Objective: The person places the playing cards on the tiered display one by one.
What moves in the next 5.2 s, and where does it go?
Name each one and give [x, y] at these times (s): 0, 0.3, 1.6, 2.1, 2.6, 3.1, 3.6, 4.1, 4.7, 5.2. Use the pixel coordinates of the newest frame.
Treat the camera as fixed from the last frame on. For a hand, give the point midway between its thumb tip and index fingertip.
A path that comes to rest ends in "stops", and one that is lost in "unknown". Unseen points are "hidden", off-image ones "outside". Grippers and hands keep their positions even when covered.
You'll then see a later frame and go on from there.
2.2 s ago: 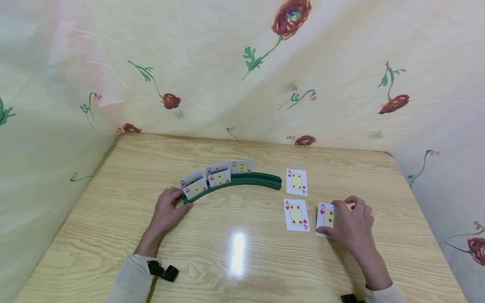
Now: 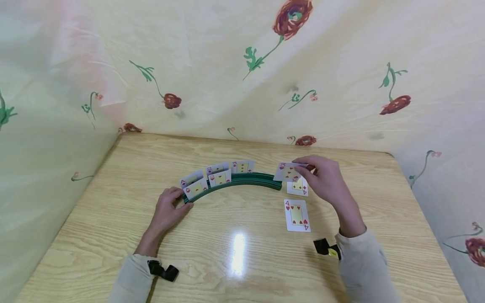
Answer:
three of hearts playing card: [289, 173] [274, 170] [246, 174] stops
right hand: [303, 166] [287, 163] [256, 170] [255, 172] [261, 167] [291, 159] [304, 171] [301, 182] stops

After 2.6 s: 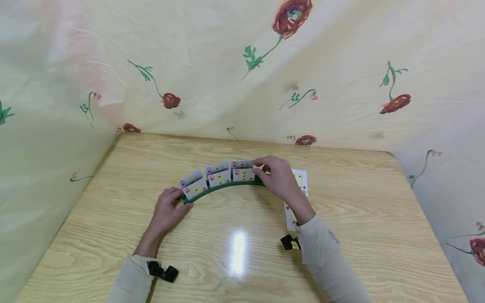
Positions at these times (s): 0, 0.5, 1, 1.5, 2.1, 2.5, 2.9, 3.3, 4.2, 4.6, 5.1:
right hand: [261, 167] [291, 159] [304, 171] [301, 182] [299, 185] [299, 185] [300, 186] [301, 186] [301, 184] [303, 178] [304, 180]

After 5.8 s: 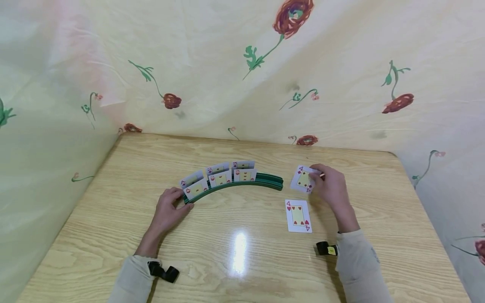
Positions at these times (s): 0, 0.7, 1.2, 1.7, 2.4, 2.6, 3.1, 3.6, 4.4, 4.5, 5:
four of diamonds playing card: [304, 179] [300, 166] [286, 163] [276, 166] [274, 166] [273, 168] stops
right hand: [319, 171] [315, 160] [301, 156] [289, 159] [285, 159] [285, 161] [282, 164] [286, 162] [307, 188] [306, 199] [302, 218]

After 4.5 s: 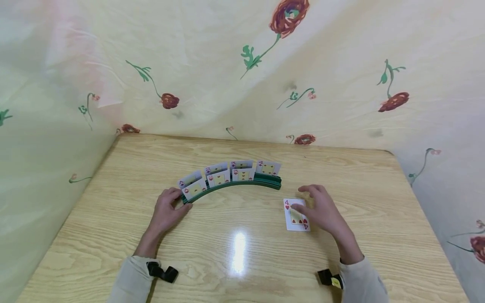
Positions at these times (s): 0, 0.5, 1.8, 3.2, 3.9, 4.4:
four of hearts playing card: [296, 215] [296, 215] [298, 214] [300, 192] [285, 175] [274, 174]
right hand: [304, 198] [300, 217] [302, 211] [314, 187] [298, 171] [288, 170]

